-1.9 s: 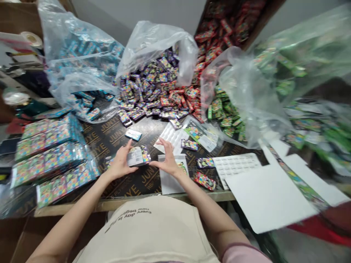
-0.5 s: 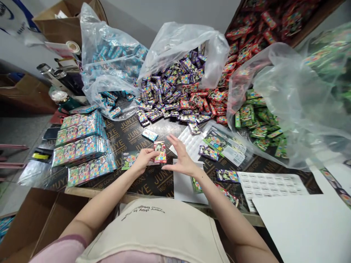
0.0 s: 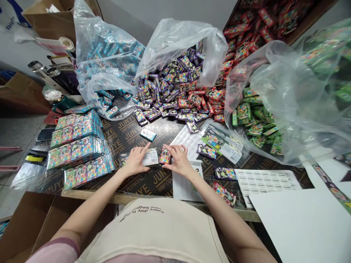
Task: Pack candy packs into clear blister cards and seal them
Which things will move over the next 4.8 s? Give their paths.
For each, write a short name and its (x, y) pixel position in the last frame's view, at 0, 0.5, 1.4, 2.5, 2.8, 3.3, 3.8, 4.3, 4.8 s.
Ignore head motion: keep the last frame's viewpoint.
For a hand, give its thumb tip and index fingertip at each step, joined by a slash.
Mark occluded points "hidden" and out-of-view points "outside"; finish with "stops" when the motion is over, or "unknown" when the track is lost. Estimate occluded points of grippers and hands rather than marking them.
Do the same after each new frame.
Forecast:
clear blister card with green-black insert: (140, 158) (146, 156) (139, 162) (141, 163) (153, 166) (157, 176) (157, 177) (158, 178) (160, 180)
green candy pack: hidden hidden (189, 141) (161, 162) (160, 144) hidden hidden hidden hidden
left hand: (147, 168)/(149, 143) (152, 164)/(149, 139) (167, 156)/(166, 149) (149, 172)/(151, 145) (152, 155)/(151, 148) (149, 153)/(151, 157) (153, 155)/(153, 155) (154, 156)/(155, 156) (161, 161)/(161, 160)
right hand: (162, 166)/(163, 146) (172, 155)/(173, 140) (194, 148)/(193, 140) (160, 172)/(160, 148) (167, 145)/(172, 138) (165, 150)/(168, 148) (167, 155)/(166, 155) (165, 155)/(166, 156) (177, 158)/(171, 156)

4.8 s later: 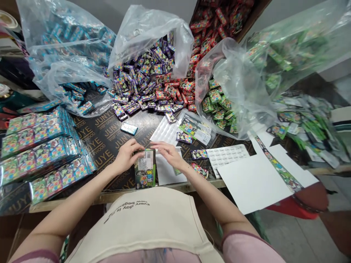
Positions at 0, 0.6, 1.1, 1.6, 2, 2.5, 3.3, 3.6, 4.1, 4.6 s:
green candy pack: (177, 167) (177, 167) (197, 156) (199, 154) stops
left hand: (144, 152)/(145, 151) (158, 156)/(164, 146) (166, 163)/(169, 163) (174, 173)/(171, 154) (172, 164)/(170, 167) (168, 161)/(165, 162) (165, 160)/(161, 159) (163, 156)/(159, 157) (161, 153)/(155, 155) (159, 153)/(154, 155)
right hand: (159, 146)/(153, 146) (172, 150)/(174, 147) (194, 159)/(201, 147) (181, 163)/(182, 150) (179, 162)/(181, 161) (180, 159)/(180, 159) (179, 158)/(178, 160) (181, 156)/(179, 159) (184, 155)/(182, 157) (192, 152)/(190, 150)

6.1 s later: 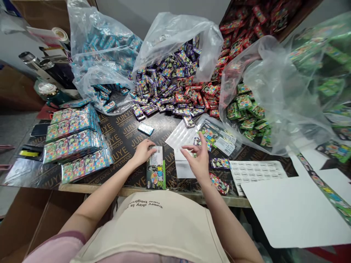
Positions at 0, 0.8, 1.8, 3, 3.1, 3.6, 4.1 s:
clear blister card with green-black insert: (156, 168) (154, 169) (162, 152) (150, 173) (150, 173) (150, 173) (125, 169)
left hand: (155, 149)/(156, 146) (157, 151)/(155, 151) (152, 166)/(150, 155) (152, 155)/(151, 155) (151, 156)/(151, 155) (155, 155)/(151, 155) (121, 176)/(126, 165)
right hand: (183, 149)/(200, 132) (154, 146)/(162, 127) (177, 142)/(189, 126) (153, 149)/(160, 130) (153, 150)/(160, 132) (154, 150)/(161, 135) (168, 143)/(169, 141)

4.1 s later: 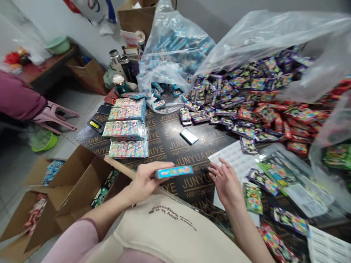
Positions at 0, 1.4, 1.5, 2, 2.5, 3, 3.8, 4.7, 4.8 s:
clear blister card with green-black insert: (291, 186) (340, 197) outside (216, 187) (193, 180) (206, 173) (201, 184) (219, 195) (214, 192)
left hand: (166, 176)/(173, 168) (210, 190)/(218, 181) (224, 187)/(222, 161) (211, 183)/(217, 178) (202, 171)/(204, 165) (203, 157)/(197, 160) (198, 158)/(200, 161) (200, 177)/(200, 177) (199, 178)/(201, 178)
right hand: (219, 163)/(218, 160) (336, 209)/(323, 194) (299, 199)/(290, 182) (224, 164)/(228, 161) (211, 171)/(220, 151) (207, 164)/(203, 159) (220, 168)/(205, 166) (215, 181)/(211, 176) (215, 184)/(209, 178)

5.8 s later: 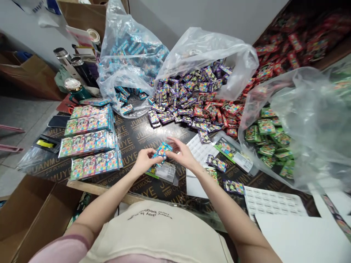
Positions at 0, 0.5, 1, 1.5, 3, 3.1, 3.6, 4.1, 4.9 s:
clear blister card with green-black insert: (161, 171) (161, 171) (160, 170) (159, 166) (153, 166) (154, 166) (157, 163) (154, 163) (152, 164)
blue candy pack: (163, 151) (168, 170) (187, 173) hidden hidden hidden hidden hidden hidden
red candy pack: hidden hidden hidden hidden hidden hidden hidden (217, 107) (176, 163)
left hand: (163, 159)/(160, 158) (172, 168)/(166, 153) (164, 181)/(173, 158) (163, 177)/(166, 147) (160, 176)/(168, 152) (161, 176)/(167, 150) (162, 172)/(166, 147) (160, 172)/(168, 150) (176, 157)/(170, 142)
right hand: (163, 154)/(164, 142) (168, 186)/(168, 159) (181, 181)/(189, 162) (182, 180)/(186, 158) (177, 176)/(182, 157) (176, 177)/(180, 158) (188, 149)/(192, 137) (207, 110)/(213, 103) (176, 171)/(178, 148)

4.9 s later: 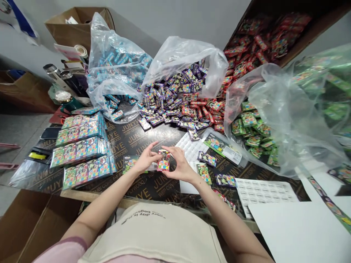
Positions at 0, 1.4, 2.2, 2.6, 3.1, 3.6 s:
clear blister card with green-black insert: (140, 164) (151, 165) (147, 167) (147, 167) (147, 167) (150, 168)
green candy pack: hidden (249, 124) (179, 154) (171, 147) (176, 154) (171, 170)
green candy pack: hidden hidden (177, 149) (166, 141) (160, 139) (160, 139)
left hand: (162, 155)/(158, 142) (156, 173)/(163, 155) (175, 148)/(175, 146) (168, 145)/(164, 142) (171, 151)/(170, 146) (157, 179)/(164, 152)
right hand: (165, 169)/(164, 146) (240, 132)/(250, 126) (190, 155)/(184, 153) (167, 155)/(175, 136) (178, 163)/(185, 144) (171, 180)/(172, 160)

